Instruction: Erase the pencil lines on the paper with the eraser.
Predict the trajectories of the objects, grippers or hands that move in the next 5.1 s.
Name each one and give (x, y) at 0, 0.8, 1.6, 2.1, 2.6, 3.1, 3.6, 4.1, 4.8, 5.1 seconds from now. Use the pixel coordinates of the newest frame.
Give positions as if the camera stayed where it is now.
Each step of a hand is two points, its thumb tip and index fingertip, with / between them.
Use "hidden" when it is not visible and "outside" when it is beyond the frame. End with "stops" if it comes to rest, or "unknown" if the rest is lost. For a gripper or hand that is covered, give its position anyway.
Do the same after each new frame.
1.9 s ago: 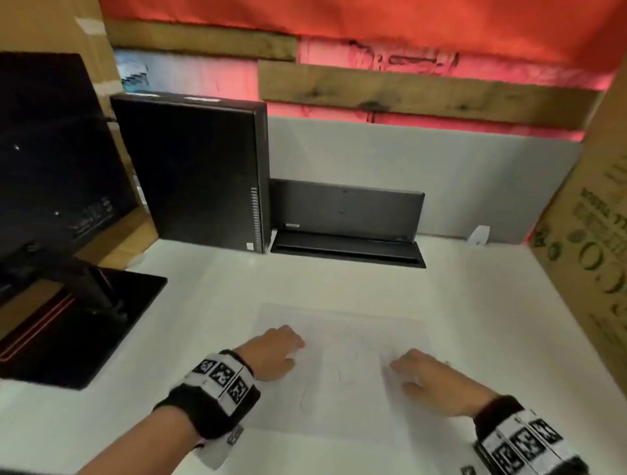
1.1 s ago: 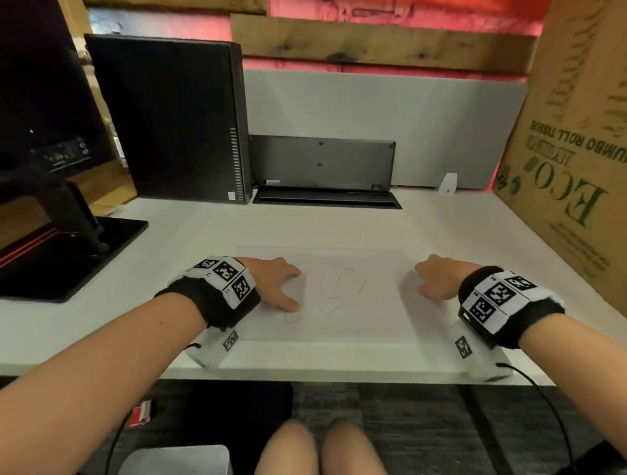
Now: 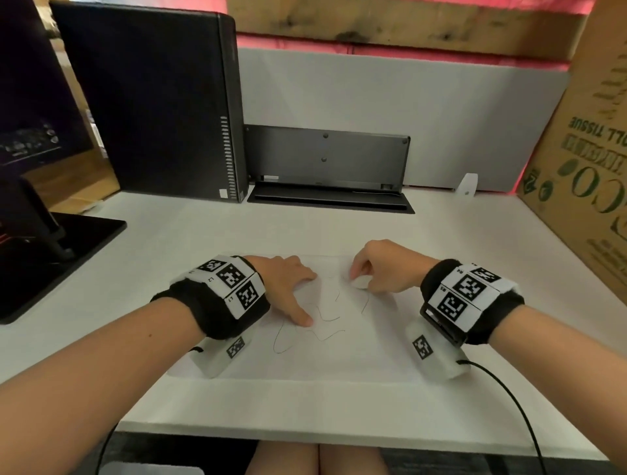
small white eraser: (361, 282) (342, 281) (339, 287) (341, 301) (338, 280) (339, 301) (341, 285) (343, 291) (342, 291) (362, 265)
left hand: (311, 321)/(315, 272) (326, 323)/(318, 266) (326, 327)/(320, 267) (327, 325)/(319, 266) (327, 325)/(319, 266) (327, 324)/(319, 264) (326, 326)/(317, 265) (324, 325)/(317, 264) stops
right hand: (368, 282)/(349, 275) (347, 283)/(334, 277) (343, 287)/(332, 283) (347, 299)/(333, 299) (336, 281)/(331, 279) (349, 296)/(334, 298) (342, 286)/(334, 285) (347, 289)/(335, 290) (349, 289)/(334, 289) (357, 268)/(359, 267)

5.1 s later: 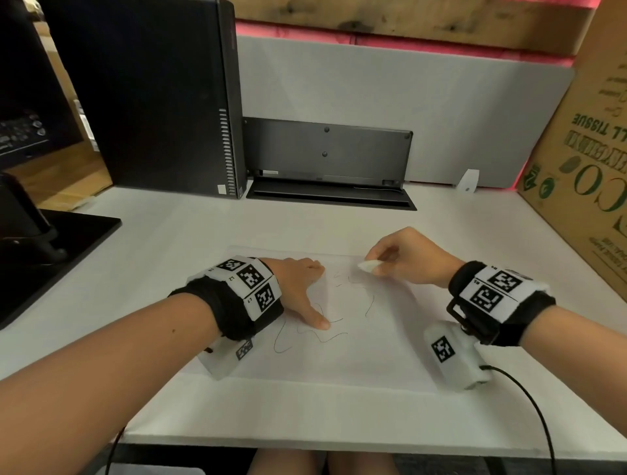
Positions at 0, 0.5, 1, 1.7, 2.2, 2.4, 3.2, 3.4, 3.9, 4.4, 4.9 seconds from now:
white paper sheet with pencil lines: (313, 311) (322, 313) stops
small white eraser: (368, 265) (368, 283) (371, 285) (370, 293) (362, 313) (370, 294) (358, 317) (368, 295) (361, 313) (371, 290) (366, 303)
left hand: (329, 323)/(321, 262) (350, 325)/(349, 271) (351, 329)/(352, 269) (358, 330)/(360, 270) (357, 332)/(359, 270) (357, 331)/(357, 269) stops
right hand: (364, 268)/(366, 267) (359, 285)/(363, 284) (371, 285)/(364, 285) (374, 292)/(362, 292) (374, 310)/(356, 316) (372, 294)/(359, 295) (368, 314)/(352, 321) (371, 294)/(359, 295) (371, 310)/(355, 315) (375, 290)/(361, 290) (375, 300)/(358, 305)

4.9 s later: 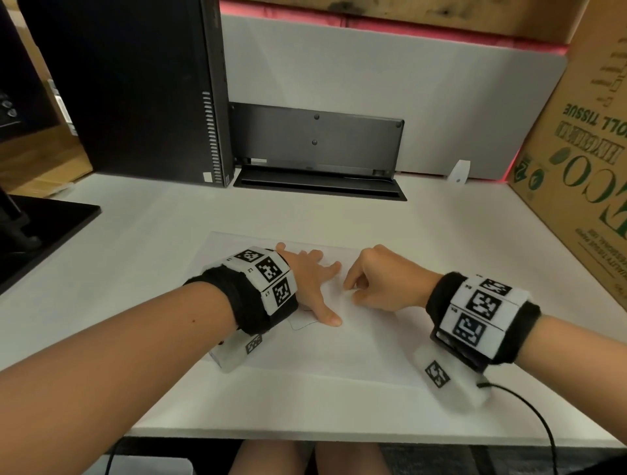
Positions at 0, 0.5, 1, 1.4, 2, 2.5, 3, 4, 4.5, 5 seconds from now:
white paper sheet with pencil lines: (310, 304) (310, 304) (300, 304) (288, 306) (286, 307) (287, 308) (287, 308) (287, 307) (287, 308) (302, 315)
small white eraser: (351, 293) (355, 286) (355, 265) (345, 284) (337, 281) (344, 293) (337, 279) (340, 292) (339, 268) (332, 267)
left hand: (338, 321)/(341, 259) (338, 322)/(340, 259) (329, 323)/(324, 251) (328, 313)/(316, 254) (328, 312)/(320, 254) (329, 313)/(318, 253) (329, 312)/(319, 255) (329, 312)/(318, 254) (323, 303)/(319, 259) (322, 301)/(309, 263)
right hand: (360, 290)/(344, 295) (356, 284)/(348, 289) (352, 266)/(353, 263) (340, 284)/(337, 281) (340, 281)/(324, 282) (342, 292)/(329, 294) (333, 279)/(325, 280) (343, 288)/(328, 290) (333, 266)/(336, 269) (326, 269)/(326, 269)

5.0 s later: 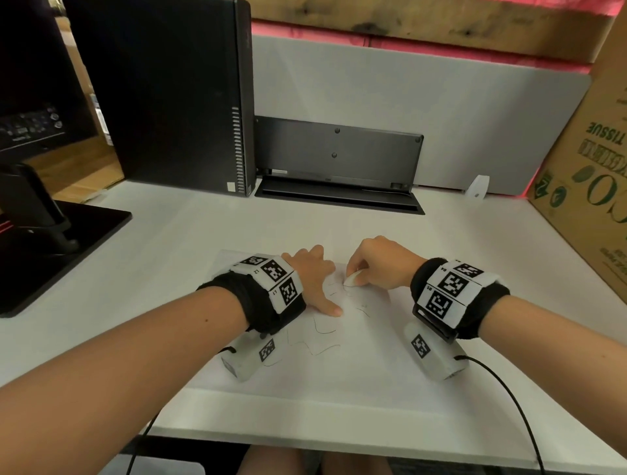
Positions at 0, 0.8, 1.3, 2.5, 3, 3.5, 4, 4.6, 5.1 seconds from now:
white paper sheet with pencil lines: (321, 325) (318, 325) (319, 325) (319, 325) (319, 324) (318, 325) (314, 338) (321, 336) (322, 335)
small white eraser: (352, 279) (351, 278) (352, 281) (351, 290) (357, 283) (371, 278) (350, 268) (339, 272) (338, 285)
left hand: (343, 312)/(329, 274) (341, 313)/(333, 267) (340, 313)/(328, 269) (339, 312)/(327, 268) (340, 312)/(327, 268) (340, 311)/(329, 265) (316, 304)/(314, 280) (322, 304)/(327, 259) (322, 303)/(325, 261)
right hand: (346, 281)/(346, 280) (346, 278)/(340, 281) (350, 278)/(342, 281) (361, 289)/(353, 298) (360, 282)/(361, 289) (365, 272)/(367, 278) (345, 265)/(351, 269) (344, 272)/(334, 271) (344, 282)/(332, 285)

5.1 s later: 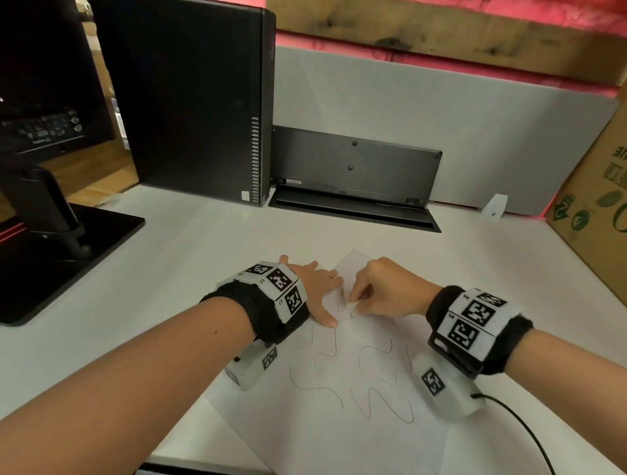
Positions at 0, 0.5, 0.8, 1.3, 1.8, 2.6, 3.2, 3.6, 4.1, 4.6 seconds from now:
small white eraser: (354, 306) (355, 287) (353, 294) (365, 258) (352, 294) (364, 276) (371, 299) (376, 317) (368, 316) (361, 309)
right hand: (361, 303)/(348, 305) (359, 286)/(350, 287) (354, 294)/(346, 294) (365, 257)/(363, 257) (362, 291)/(344, 292) (359, 276)/(358, 276) (365, 301)/(364, 298) (370, 318)/(367, 314) (367, 314)/(364, 314) (359, 307)/(354, 308)

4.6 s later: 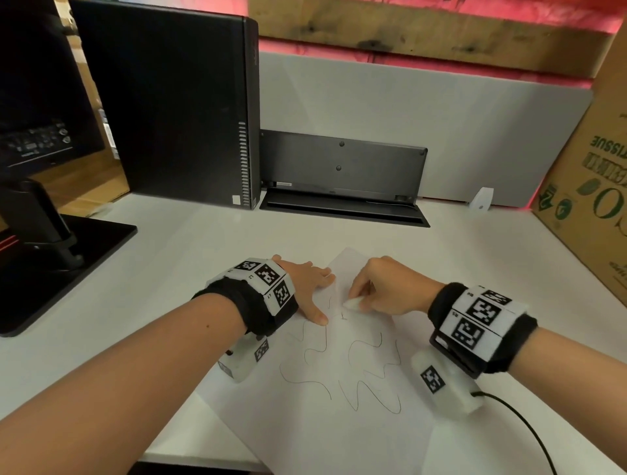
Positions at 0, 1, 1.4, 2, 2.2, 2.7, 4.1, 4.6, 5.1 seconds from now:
small white eraser: (353, 304) (332, 297) (331, 302) (331, 290) (330, 313) (332, 296) (335, 291) (344, 282) (326, 305)
left hand: (326, 320)/(333, 271) (321, 319)/(328, 273) (319, 320)/(327, 273) (319, 320)/(328, 274) (320, 320)/(325, 271) (319, 319)/(326, 274) (316, 324)/(324, 270) (320, 321)/(320, 275) (309, 330)/(318, 271)
right hand: (350, 302)/(346, 303) (336, 294)/(323, 298) (336, 297)/(322, 303) (333, 288)/(321, 294) (339, 308)/(319, 314) (338, 294)/(322, 298) (337, 288)/(325, 289) (338, 281)/(339, 282) (334, 302)/(318, 305)

